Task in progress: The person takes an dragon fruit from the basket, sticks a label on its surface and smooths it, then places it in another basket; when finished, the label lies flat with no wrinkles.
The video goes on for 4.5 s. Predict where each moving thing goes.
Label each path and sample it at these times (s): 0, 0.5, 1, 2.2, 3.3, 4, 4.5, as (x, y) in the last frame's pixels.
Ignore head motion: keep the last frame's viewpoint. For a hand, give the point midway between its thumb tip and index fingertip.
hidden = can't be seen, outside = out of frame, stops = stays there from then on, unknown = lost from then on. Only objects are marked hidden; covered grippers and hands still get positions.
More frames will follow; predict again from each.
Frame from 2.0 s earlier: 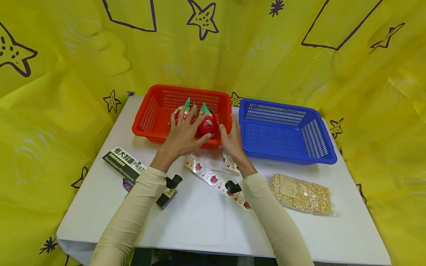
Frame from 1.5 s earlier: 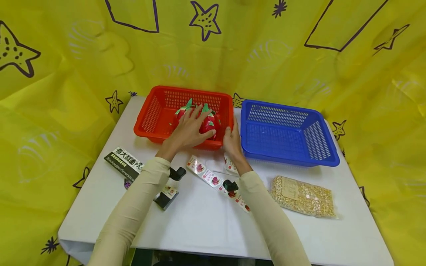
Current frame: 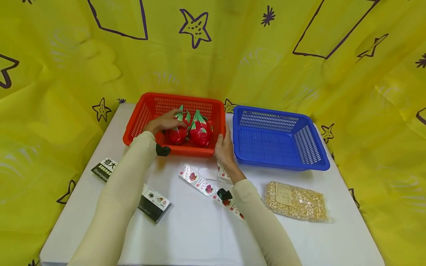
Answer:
red dragon fruit with green tips: (178, 131) (174, 126) (185, 158) (198, 182) stops
left hand: (187, 117) (187, 109) (195, 135) (206, 166) (201, 168) (204, 176) (205, 173)
right hand: (227, 127) (227, 126) (224, 128) (222, 189) (208, 175) (205, 179) (204, 186)

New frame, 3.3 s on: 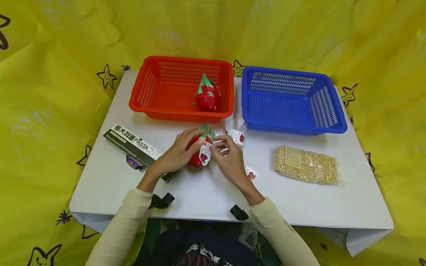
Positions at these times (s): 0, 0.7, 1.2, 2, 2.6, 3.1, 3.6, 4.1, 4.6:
left hand: (207, 137) (211, 145) (211, 142) (209, 139) (210, 140) (212, 146) (211, 145) (210, 141) (209, 142)
right hand: (215, 144) (212, 148) (211, 155) (209, 150) stops

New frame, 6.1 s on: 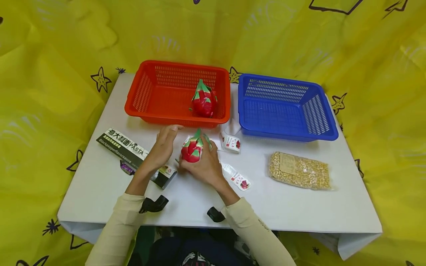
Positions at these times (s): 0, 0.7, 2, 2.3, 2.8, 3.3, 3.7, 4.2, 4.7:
red dragon fruit with green tips: (193, 151) (234, 160) (260, 111) stops
white sticker label with fruit picture: hidden hidden (263, 104) (262, 104) (260, 103) (263, 105) (266, 113) stops
left hand: (182, 128) (205, 117) (250, 92) (252, 93) (253, 86) (214, 89) (199, 97) (194, 109) (193, 102)
right hand: (194, 147) (236, 149) (261, 105) (261, 104) (259, 104) (264, 98) (239, 105) (223, 117) (218, 110)

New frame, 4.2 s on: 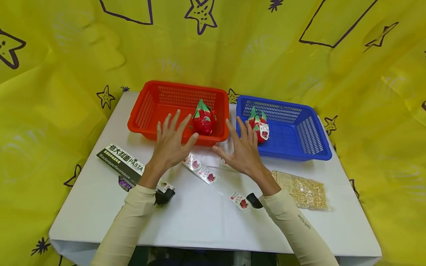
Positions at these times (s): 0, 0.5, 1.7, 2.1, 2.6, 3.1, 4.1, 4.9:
red dragon fruit with green tips: (204, 120) (204, 120) (205, 121) (203, 118) (193, 130) (202, 185) (207, 173) (207, 172)
white sticker label with fruit picture: (240, 201) (240, 201) (240, 201) (240, 201) (240, 201) (240, 201) (239, 198) (248, 191)
left hand: (196, 125) (196, 119) (216, 115) (213, 110) (201, 122) (212, 181) (216, 161) (215, 157)
right hand: (223, 134) (219, 127) (231, 113) (231, 113) (230, 112) (225, 110) (239, 192) (250, 184)

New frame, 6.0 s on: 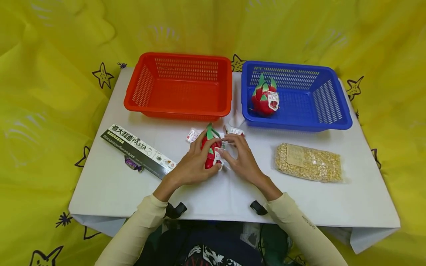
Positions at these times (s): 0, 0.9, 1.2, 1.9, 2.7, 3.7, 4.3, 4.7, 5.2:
red dragon fruit with green tips: (211, 151) (209, 148) (207, 150) (206, 151) (203, 151) (202, 153) (204, 155) (203, 150) (213, 152)
white sticker label with fruit picture: (218, 157) (212, 154) (209, 156) (208, 156) (204, 156) (205, 158) (207, 163) hidden hidden
left hand: (223, 153) (216, 151) (214, 144) (214, 146) (207, 141) (206, 147) (204, 137) (193, 129) (196, 126)
right hand: (225, 146) (219, 144) (214, 141) (213, 145) (208, 140) (207, 142) (208, 140) (201, 147) (210, 148)

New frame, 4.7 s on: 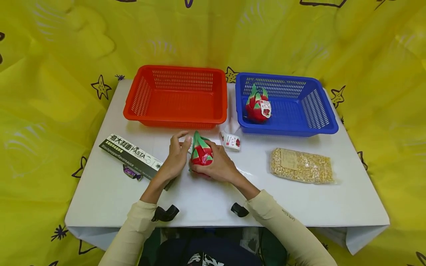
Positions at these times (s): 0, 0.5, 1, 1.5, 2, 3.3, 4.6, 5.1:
red dragon fruit with green tips: (202, 156) (211, 157) (239, 164) (282, 154) (302, 111) (284, 113) stops
left hand: (192, 135) (195, 132) (226, 130) (259, 102) (252, 93) (253, 97) stops
right hand: (200, 153) (209, 153) (237, 159) (284, 146) (306, 103) (282, 109) (281, 107) (287, 102)

